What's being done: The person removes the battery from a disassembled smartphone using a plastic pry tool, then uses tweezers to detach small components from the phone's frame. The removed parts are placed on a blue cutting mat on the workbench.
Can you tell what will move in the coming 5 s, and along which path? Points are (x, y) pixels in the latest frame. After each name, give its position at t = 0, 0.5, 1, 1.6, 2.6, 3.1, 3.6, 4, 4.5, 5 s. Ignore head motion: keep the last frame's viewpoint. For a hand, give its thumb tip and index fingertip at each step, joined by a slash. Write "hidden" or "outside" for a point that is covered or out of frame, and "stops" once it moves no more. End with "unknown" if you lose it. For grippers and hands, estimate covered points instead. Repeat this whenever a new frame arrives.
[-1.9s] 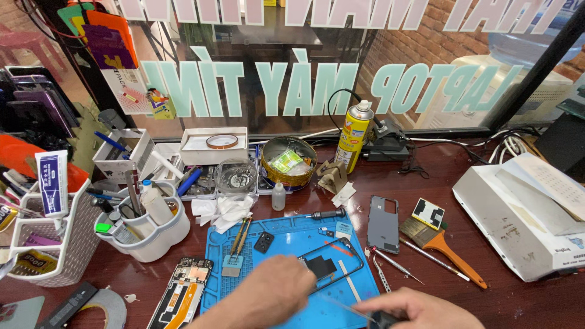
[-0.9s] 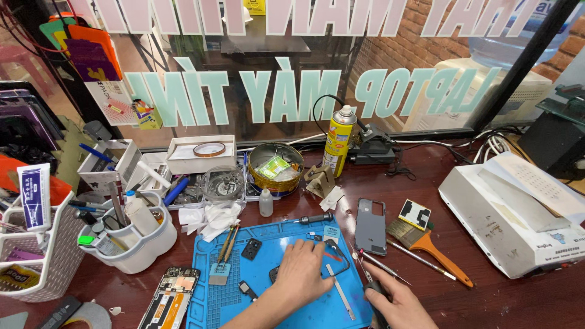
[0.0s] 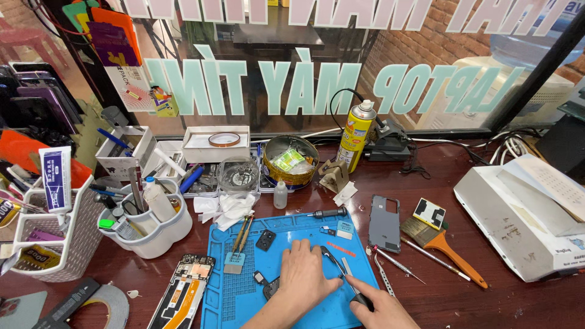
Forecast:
black phone midframe: (300, 273) (301, 274) (301, 274) (301, 274) (301, 274) (310, 294) (310, 284) (330, 249) (322, 272) (325, 270)
black electric rotary tool with metal tip: (360, 297) (355, 291) (356, 289) (358, 292) (356, 294) (379, 297) (380, 288) (397, 280) (373, 291) (349, 288)
left hand: (338, 285)/(316, 260) (339, 286)/(317, 260) (341, 287)/(318, 260) (342, 288)/(318, 261) (341, 286)/(317, 260) (335, 274)/(321, 249) (316, 247)/(323, 243) (288, 228)/(284, 229) (300, 263)/(286, 252) (308, 274)/(294, 245)
right hand: (355, 306)/(349, 278) (348, 298)/(346, 273) (347, 295)/(344, 268) (350, 299)/(347, 274) (350, 301)/(349, 274) (371, 297)/(372, 272) (370, 286)/(370, 266) (390, 269)/(388, 249) (363, 289)/(357, 260) (338, 295)/(331, 266)

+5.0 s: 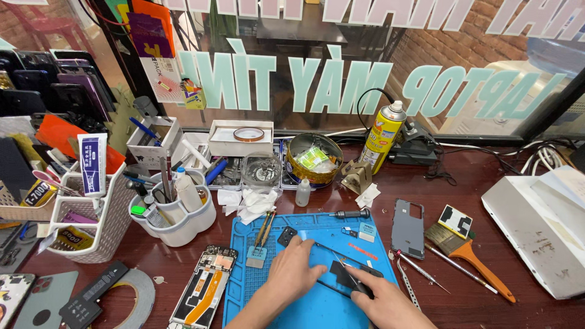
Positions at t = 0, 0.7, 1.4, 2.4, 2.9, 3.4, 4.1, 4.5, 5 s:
black electric rotary tool with metal tip: (364, 291) (370, 293) (366, 284) (351, 287) (350, 289) (350, 294) (345, 294) (344, 289) (344, 290)
left hand: (323, 273)/(310, 243) (327, 293)/(308, 244) (319, 283)/(311, 244) (311, 279)/(307, 242) stops
right hand: (353, 296)/(347, 267) (362, 296)/(356, 274) (357, 287)/(342, 264) (339, 285)/(328, 261) (341, 288)/(328, 266) (338, 292)/(327, 269) (332, 294)/(326, 268) (329, 284)/(326, 258) (329, 286)/(324, 259)

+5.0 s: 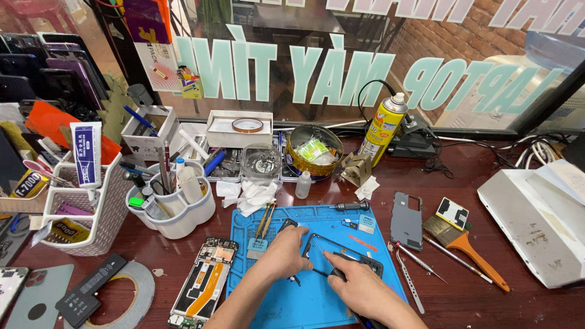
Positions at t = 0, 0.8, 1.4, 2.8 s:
black electric rotary tool with metal tip: (343, 281) (370, 295) (368, 313) (403, 298)
left hand: (310, 270)/(306, 229) (319, 262)/(324, 246) (284, 266)/(292, 259) (344, 292)/(335, 244)
right hand: (328, 277)/(323, 250) (359, 299)/(342, 268) (370, 326)/(344, 297) (392, 300)/(386, 275)

